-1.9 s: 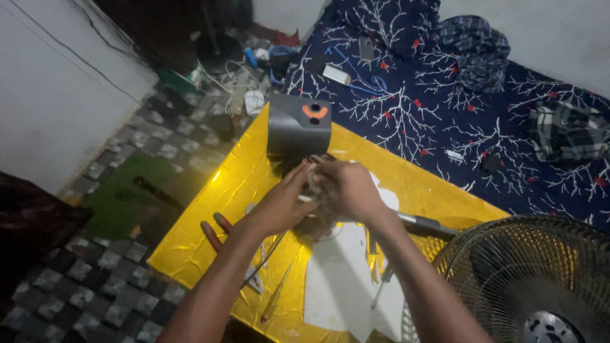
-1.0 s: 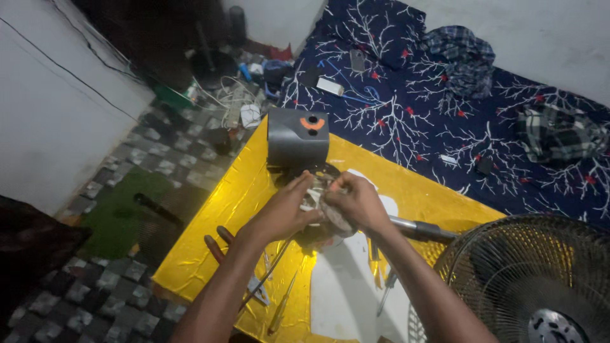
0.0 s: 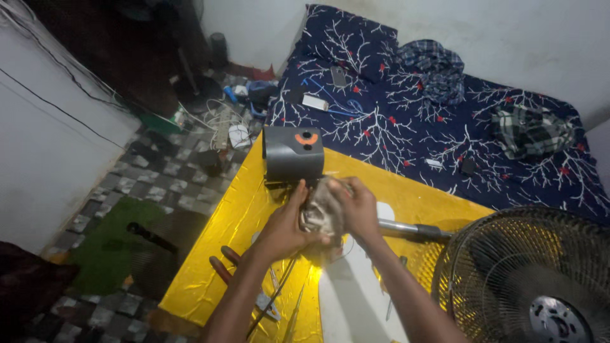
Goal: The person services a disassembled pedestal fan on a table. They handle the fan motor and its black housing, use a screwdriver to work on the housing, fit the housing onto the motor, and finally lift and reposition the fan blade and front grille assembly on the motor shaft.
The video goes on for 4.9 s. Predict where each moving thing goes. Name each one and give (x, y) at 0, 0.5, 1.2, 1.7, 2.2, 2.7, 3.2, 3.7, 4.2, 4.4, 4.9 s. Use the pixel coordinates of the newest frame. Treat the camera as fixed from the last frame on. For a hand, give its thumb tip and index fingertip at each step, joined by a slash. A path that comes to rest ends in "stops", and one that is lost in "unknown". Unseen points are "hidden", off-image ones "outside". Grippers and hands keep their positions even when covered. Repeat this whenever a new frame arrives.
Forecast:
dirty beige cleaning rag: (325, 208) (322, 216) (287, 215) (299, 233) (300, 236) (289, 239) (292, 232) (274, 222) (298, 218) (297, 214) (308, 206)
left hand: (330, 240)/(301, 176) (315, 236)/(312, 190) (281, 218)/(276, 208) (296, 233)/(309, 226) (310, 225)/(301, 214) (307, 220)/(299, 208) (312, 219)/(306, 204) (270, 215)/(267, 194) (310, 213)/(307, 197) (300, 202)/(298, 191) (304, 219)/(315, 195)
right hand: (330, 184)/(334, 182) (321, 237)/(325, 215) (335, 229)/(341, 214) (330, 244)/(337, 226) (325, 242)/(329, 227) (322, 242)/(330, 223) (326, 236)/(333, 217) (331, 231)/(339, 215) (331, 232)/(339, 215) (332, 234)/(338, 217) (329, 241)/(336, 223)

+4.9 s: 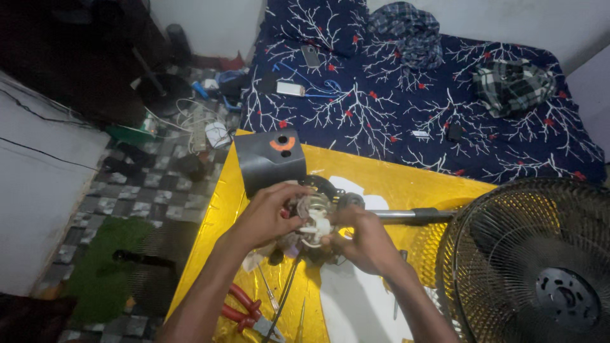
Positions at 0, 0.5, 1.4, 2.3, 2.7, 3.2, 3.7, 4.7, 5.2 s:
dirty beige cleaning rag: (298, 210) (291, 224) (319, 196) (355, 195) (335, 207) (334, 208) (316, 195) (323, 263) (301, 253)
left hand: (297, 223)/(304, 197) (297, 222)/(292, 206) (306, 224)/(302, 196) (304, 229)/(298, 199) (303, 231)/(298, 201) (303, 230)/(299, 199) (301, 229)/(298, 198) (304, 232)/(311, 197) (296, 229)/(316, 199)
right hand: (326, 243)/(330, 222) (325, 240)/(331, 221) (335, 200)/(332, 195) (349, 195)/(361, 179) (329, 212)/(329, 200) (341, 197)/(343, 201) (321, 198)/(315, 187) (338, 248)/(326, 236) (304, 226)/(312, 208)

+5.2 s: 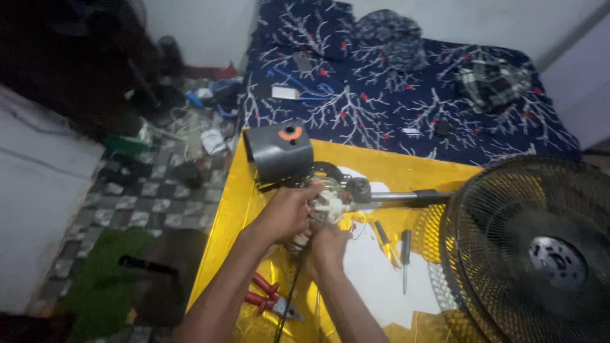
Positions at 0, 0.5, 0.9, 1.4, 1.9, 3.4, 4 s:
dirty beige cleaning rag: (309, 244) (320, 244) (321, 246) (361, 223) (344, 266) (385, 293) (302, 142)
black motor housing with orange dial marking: (278, 152) (278, 152) (278, 152) (278, 152) (278, 152) (290, 300) (299, 291)
left hand: (304, 219)/(321, 190) (311, 215)/(325, 191) (310, 212)/(325, 192) (310, 212)/(325, 189) (303, 216)/(308, 192) (224, 298)/(245, 276) (243, 278)/(259, 279)
right hand: (311, 217)/(317, 200) (330, 226)/(329, 212) (329, 228)/(331, 216) (355, 224)/(366, 212) (361, 290)/(353, 272) (396, 302)/(393, 281) (312, 142)/(317, 127)

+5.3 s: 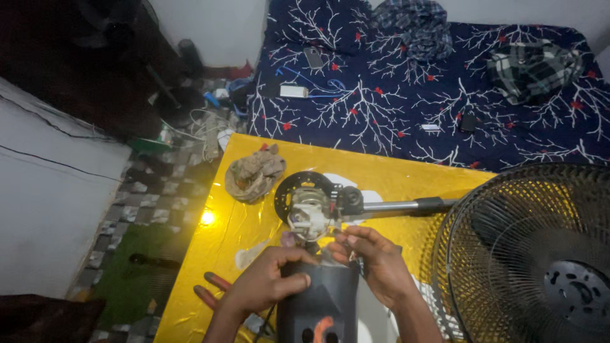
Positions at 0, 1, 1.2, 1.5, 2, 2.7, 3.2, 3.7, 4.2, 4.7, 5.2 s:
black motor housing with orange dial marking: (317, 305) (340, 305) (349, 305) (363, 304) (344, 277) (330, 272) (323, 273) (323, 272) (322, 276) (320, 274) (320, 269)
left hand: (306, 283)/(314, 271) (329, 256)/(330, 264) (335, 272)/(326, 258) (339, 259)/(345, 262) (334, 253)/(347, 261) (331, 252)/(344, 257) (326, 251)/(338, 263) (322, 257)/(340, 268) (323, 268)/(340, 275) (331, 269)/(341, 277) (327, 247)/(343, 262)
right hand: (352, 241)/(346, 231) (382, 287)/(365, 288) (385, 285)/(367, 300) (379, 326)/(402, 287) (338, 331)/(375, 269) (332, 329)/(379, 265) (320, 329)/(372, 269) (322, 327)/(376, 265) (321, 332)/(375, 271) (317, 327)/(371, 270) (319, 322)/(373, 264)

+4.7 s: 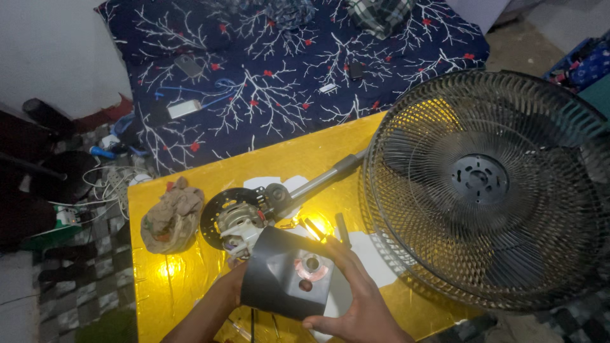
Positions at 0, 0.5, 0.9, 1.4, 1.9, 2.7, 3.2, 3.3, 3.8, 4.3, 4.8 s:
black motor housing with orange dial marking: (288, 274) (286, 270) (293, 270) (291, 272) (299, 266) (329, 269) (332, 273) (335, 275) (340, 295) (334, 298) (325, 288)
fan motor with black plate and pole: (237, 224) (237, 224) (237, 224) (237, 224) (245, 219) (273, 230) (269, 231) stops
left hand: (296, 263)/(309, 264) (285, 245)/(306, 249) (290, 250)/(311, 254) (289, 255)/(307, 258) (295, 251)/(313, 253) (317, 259)/(334, 260) (327, 260)/(345, 261) (333, 263)/(351, 266) (341, 279)/(360, 284) (337, 283)/(355, 288) (334, 280)/(354, 280)
right hand: (306, 324)/(329, 245) (306, 318)/(328, 240) (313, 317)/(327, 243) (299, 317)/(327, 247) (320, 289)/(335, 241) (376, 269)/(373, 251) (343, 322)/(384, 264) (342, 326)/(389, 259) outside/(395, 285) outside/(387, 289) outside/(377, 278)

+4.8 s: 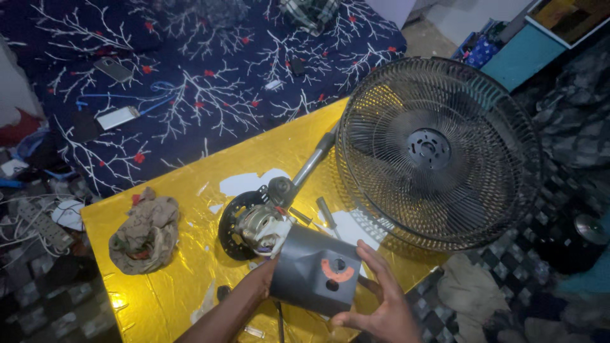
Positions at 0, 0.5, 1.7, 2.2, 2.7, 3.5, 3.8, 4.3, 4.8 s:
left hand: (322, 262)/(339, 258) (326, 257)/(342, 250) (325, 255)/(341, 251) (325, 257)/(341, 251) (320, 249)/(336, 250) (321, 249)/(338, 248) (319, 252)/(337, 251) stops
right hand: (337, 324)/(361, 250) (344, 308)/(363, 241) (341, 310)/(363, 245) (341, 309)/(362, 244) (341, 305)/(362, 243) (340, 308)/(354, 242) (341, 311)/(354, 241) (373, 233)/(369, 217) (317, 216)/(318, 200)

